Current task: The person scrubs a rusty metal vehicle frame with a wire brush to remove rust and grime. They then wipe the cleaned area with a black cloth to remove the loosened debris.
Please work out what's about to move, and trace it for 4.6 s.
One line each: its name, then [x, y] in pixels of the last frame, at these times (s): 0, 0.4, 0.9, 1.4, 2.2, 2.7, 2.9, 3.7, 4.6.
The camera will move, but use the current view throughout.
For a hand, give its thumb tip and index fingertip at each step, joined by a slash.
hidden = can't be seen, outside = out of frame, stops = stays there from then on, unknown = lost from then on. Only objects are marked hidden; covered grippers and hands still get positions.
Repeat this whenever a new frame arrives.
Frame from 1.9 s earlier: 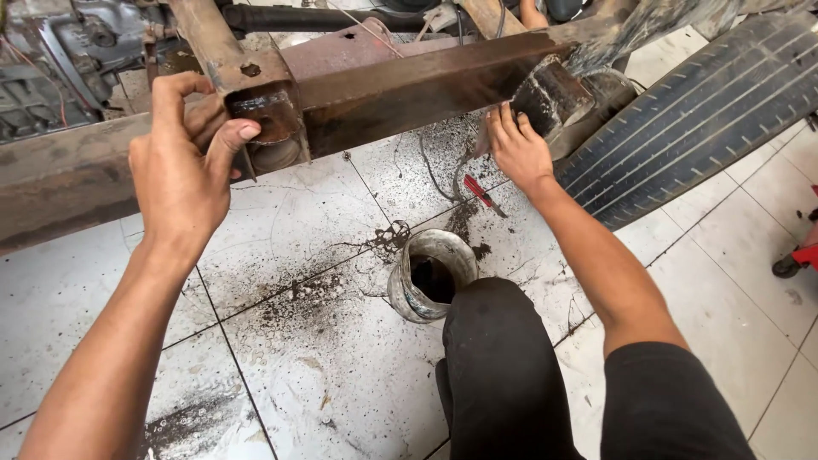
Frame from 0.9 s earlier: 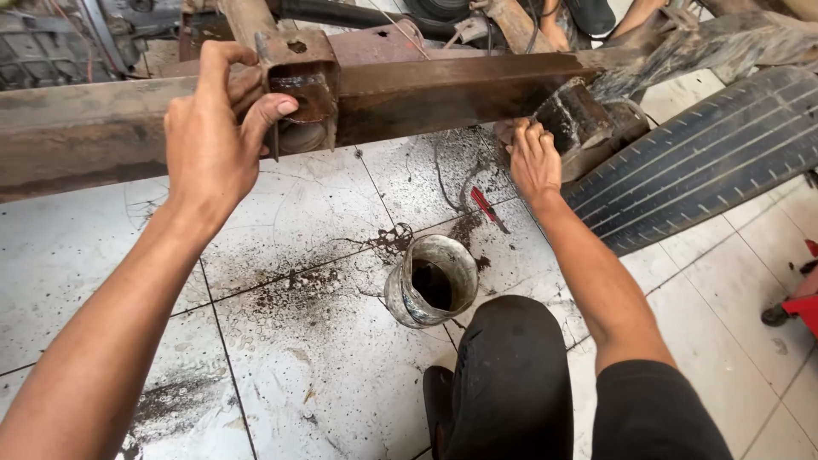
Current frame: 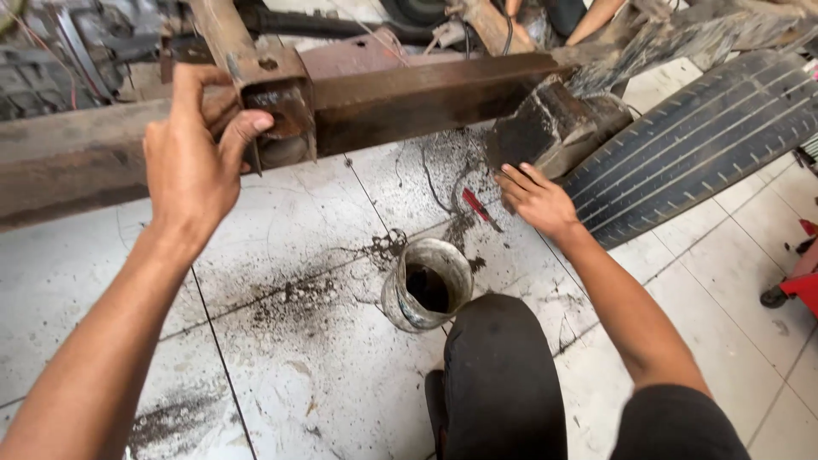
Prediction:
brown sandpaper piece: [496, 154] [498, 163] [545, 158] [422, 201] hidden hidden hidden hidden [305, 179]
left hand: [263, 112]/[225, 82] [278, 120]/[237, 81] [284, 117]/[246, 82] [281, 120]/[232, 82] [291, 121]/[241, 77] [298, 120]/[249, 74] [299, 118]/[248, 73] [292, 114]/[245, 72] [308, 162]/[270, 122]
right hand: [517, 197]/[504, 179] [528, 174]/[514, 150] [550, 189]/[555, 155] [431, 195]/[428, 188] [439, 279]/[436, 277] [438, 297]/[429, 286] [436, 291]/[435, 279] [420, 278]/[425, 282] [311, 188]/[301, 149]

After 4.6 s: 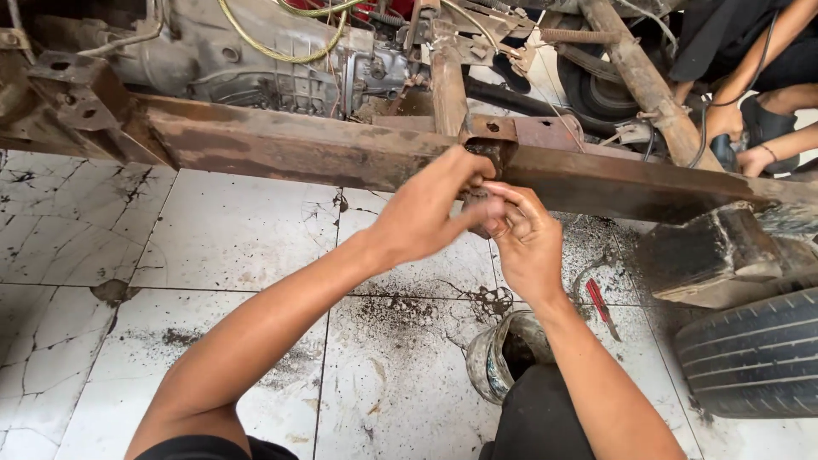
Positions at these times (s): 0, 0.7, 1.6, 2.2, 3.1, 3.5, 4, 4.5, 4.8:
brown sandpaper piece: [482, 211] [483, 217] [471, 224] [463, 200] [477, 220] [471, 234] [471, 244] [481, 208] [469, 208]
left hand: [494, 199]/[481, 165] [494, 219]/[478, 191] [442, 243]/[431, 256] [398, 298]/[387, 295] [404, 304]/[396, 295] [408, 300]/[400, 296] [371, 292]/[362, 287] [321, 287]/[310, 285] [324, 288]/[312, 285]
right hand: [480, 220]/[486, 190] [506, 241]/[515, 214] [467, 213]/[469, 208] [451, 199]/[488, 183] [469, 238]/[487, 194] [481, 222]/[498, 217] [467, 250]/[490, 237] [475, 204]/[497, 198] [471, 214]/[480, 195]

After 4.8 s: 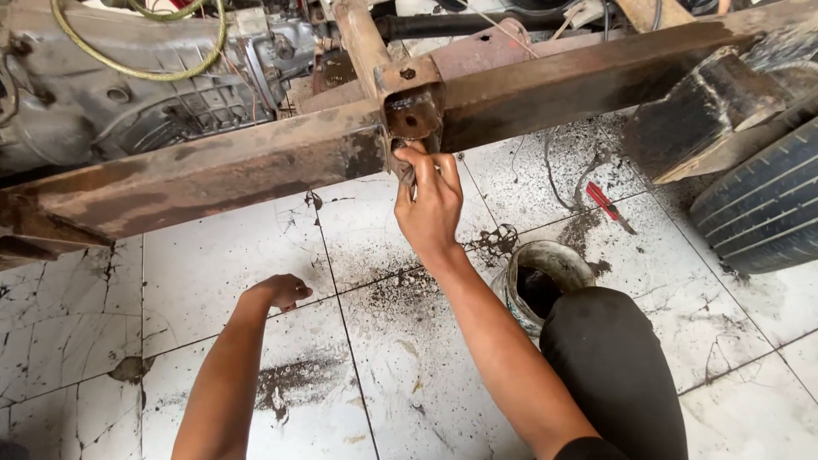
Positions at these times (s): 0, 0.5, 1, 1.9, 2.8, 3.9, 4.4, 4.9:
brown sandpaper piece: [404, 167] [402, 163] [399, 173] [395, 163] [404, 195] [434, 180] [408, 171] [416, 200]
right hand: [410, 172]/[408, 150] [396, 160]/[408, 146] [400, 184]/[401, 147] [396, 190]/[397, 142] [394, 210]/[425, 168] [430, 170]/[433, 168] [403, 159]/[411, 146] [411, 208]/[406, 185]

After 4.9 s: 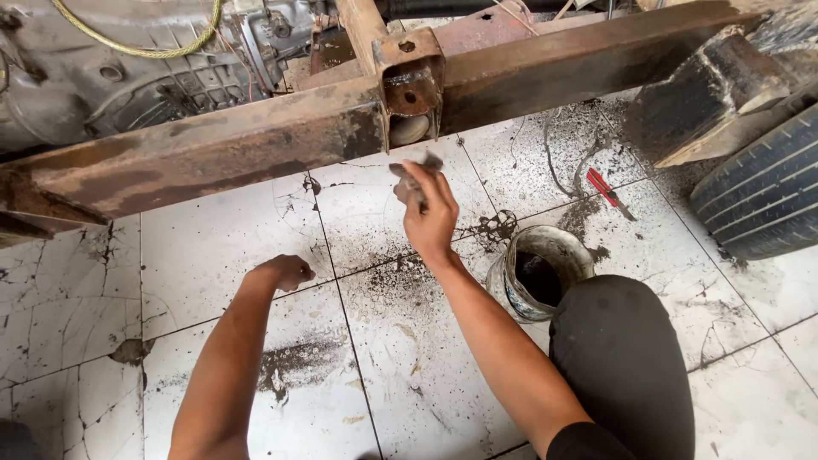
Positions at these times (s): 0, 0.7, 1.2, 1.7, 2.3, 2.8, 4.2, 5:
brown sandpaper piece: [415, 179] [404, 137] [399, 126] [411, 136] [423, 136] [400, 148] hidden hidden
left hand: [315, 277]/[307, 279] [313, 276]/[305, 279] [335, 270]/[326, 272] [330, 276]/[313, 286] [344, 276]/[328, 281] [336, 269]/[324, 275] [331, 66]/[309, 86] [353, 83]/[326, 83]
right hand: [410, 187]/[405, 163] [409, 162]/[406, 129] [413, 152]/[407, 140] [434, 157]/[403, 117] [430, 159]/[409, 129] [419, 172]/[398, 113] [525, 271]/[534, 267] [535, 263]/[528, 257]

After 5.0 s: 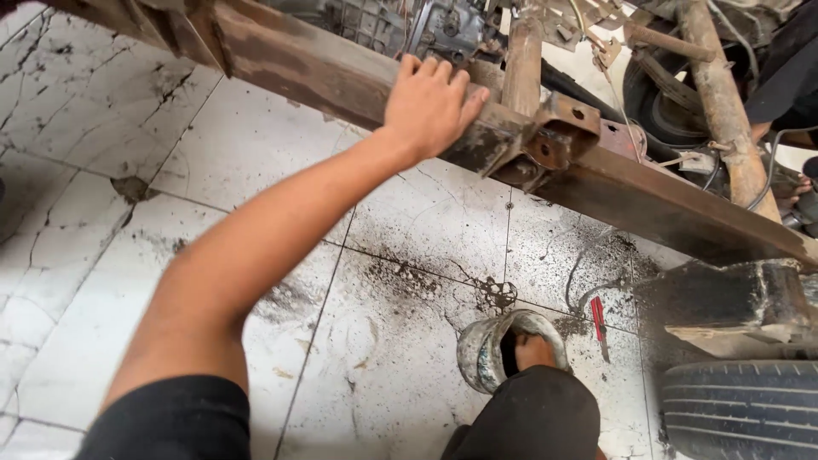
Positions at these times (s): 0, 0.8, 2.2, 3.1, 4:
left hand: [485, 90]/[457, 80] [499, 103]/[468, 91] [499, 101]/[476, 84] [364, 57]/[341, 65] [363, 57]/[346, 65]
right hand: [543, 334]/[538, 325] [595, 357]/[597, 347] [575, 331]/[601, 349] [605, 321]/[598, 333] [601, 338]/[595, 334]

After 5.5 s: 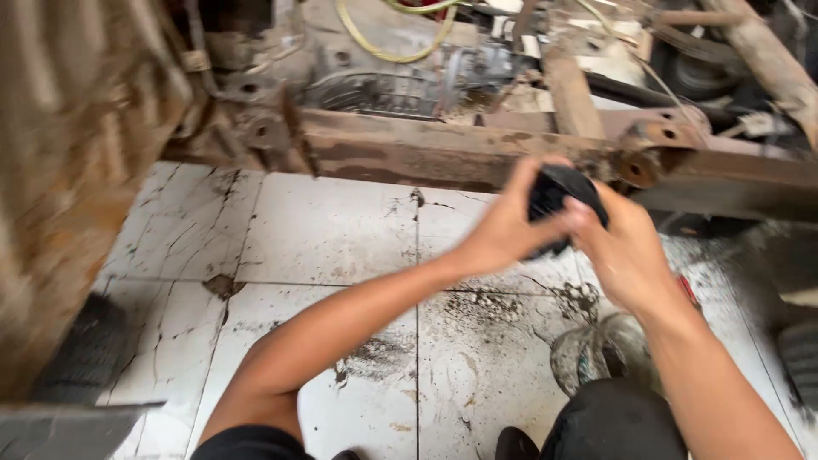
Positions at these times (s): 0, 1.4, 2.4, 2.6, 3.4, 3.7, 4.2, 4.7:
black cloth: [560, 204] [594, 227] [505, 235] [496, 233] [494, 267] [494, 267] [510, 258] [488, 241]
left hand: [577, 221]/[567, 166] [519, 285]/[524, 278] [501, 240]/[481, 230] [508, 233]/[493, 225] [493, 219]/[476, 209] [497, 265]/[525, 222] [484, 233]/[495, 213] [490, 241]/[486, 227]
right hand: [575, 210]/[565, 200] [618, 179]/[624, 182] [520, 227]/[531, 207] [533, 219]/[528, 213] [499, 283]/[504, 262] [509, 264]/[515, 238] [518, 272]/[539, 247] [522, 237]/[528, 227]

